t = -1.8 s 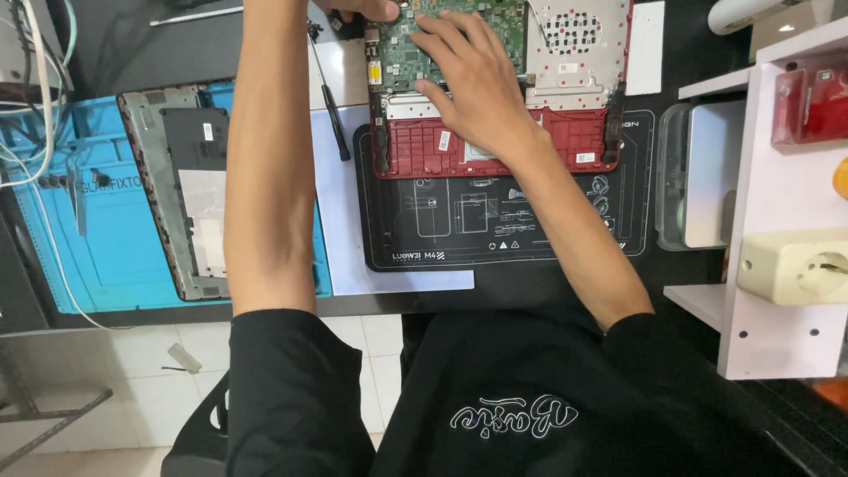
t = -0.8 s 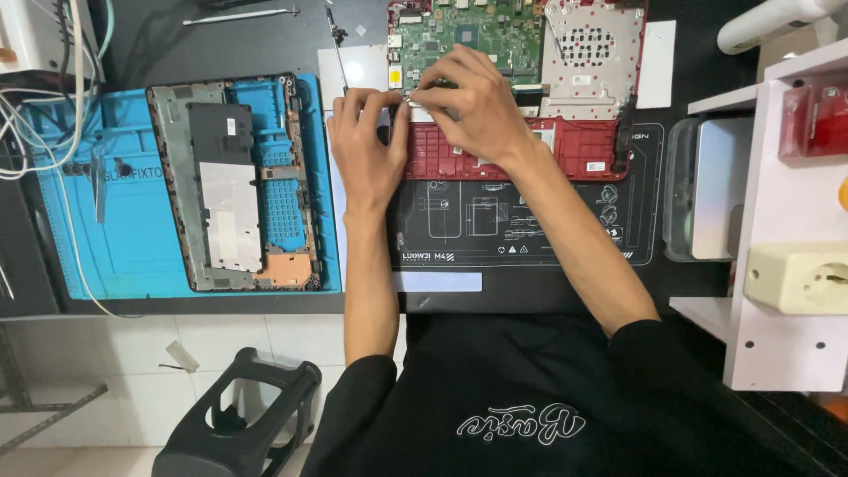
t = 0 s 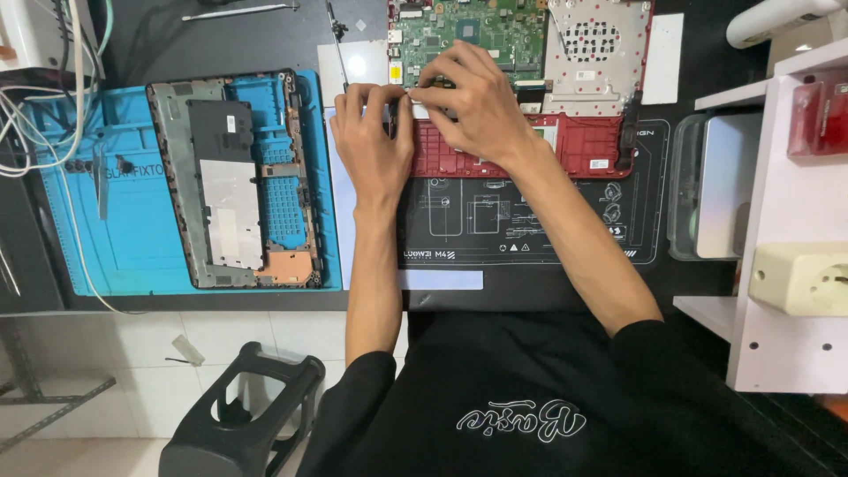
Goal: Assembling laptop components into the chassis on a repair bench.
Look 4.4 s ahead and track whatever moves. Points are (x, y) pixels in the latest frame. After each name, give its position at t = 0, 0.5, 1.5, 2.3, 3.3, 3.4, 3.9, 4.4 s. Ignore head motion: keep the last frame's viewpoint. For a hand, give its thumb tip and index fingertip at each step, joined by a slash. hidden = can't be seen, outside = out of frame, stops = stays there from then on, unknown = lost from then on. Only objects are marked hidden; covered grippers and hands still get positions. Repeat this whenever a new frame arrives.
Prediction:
right hand: (428, 106)/(414, 96) (429, 106)/(418, 96) (429, 103)/(416, 94) (430, 105)/(418, 97) (429, 104)/(419, 95) (434, 103)/(429, 100) (437, 103)/(435, 104) (439, 102)/(437, 104)

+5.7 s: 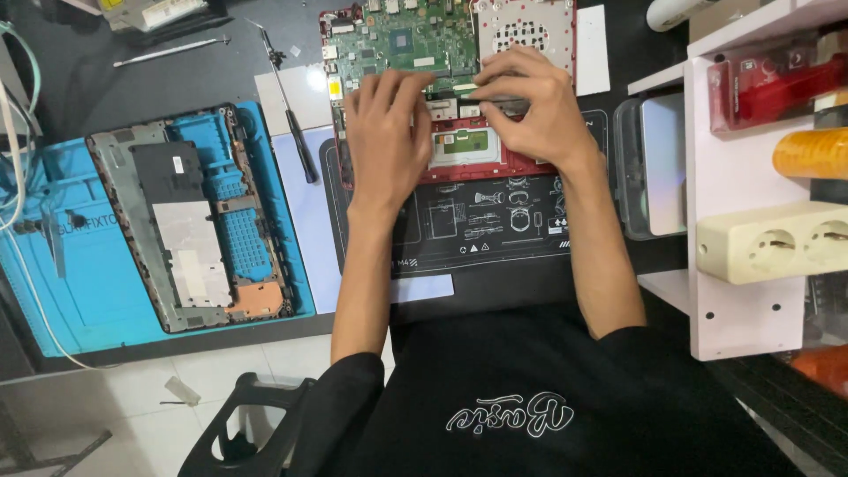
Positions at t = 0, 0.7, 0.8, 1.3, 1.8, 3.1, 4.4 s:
left hand: (416, 104)/(423, 77) (453, 109)/(458, 92) (455, 110)/(457, 96) (459, 114)/(458, 98) stops
right hand: (487, 109)/(477, 99) (495, 109)/(489, 96) (494, 108)/(487, 89) (489, 107)/(483, 96) (483, 120)/(487, 106) (515, 14)/outside (512, 15)/(508, 5)

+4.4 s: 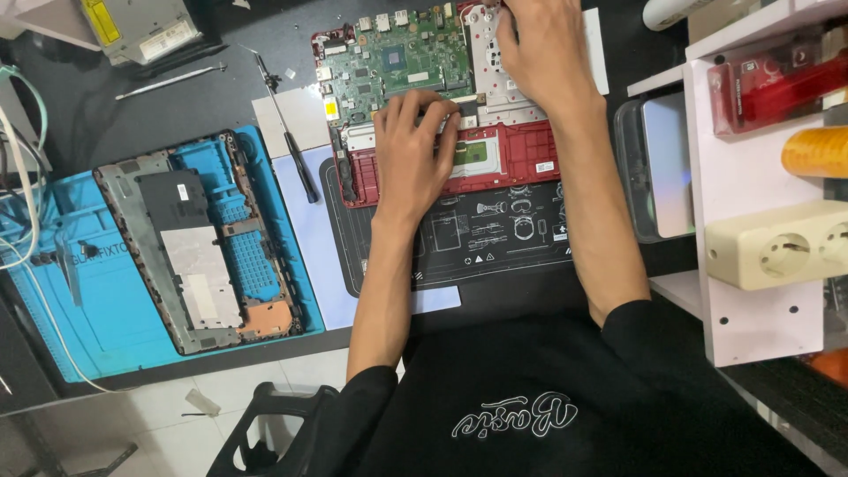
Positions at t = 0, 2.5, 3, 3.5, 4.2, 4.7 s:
left hand: (454, 119)/(451, 112) (454, 123)/(450, 113) (408, 112)/(410, 95) (333, 123)/(343, 94) (321, 118)/(324, 98) (314, 116)/(313, 98)

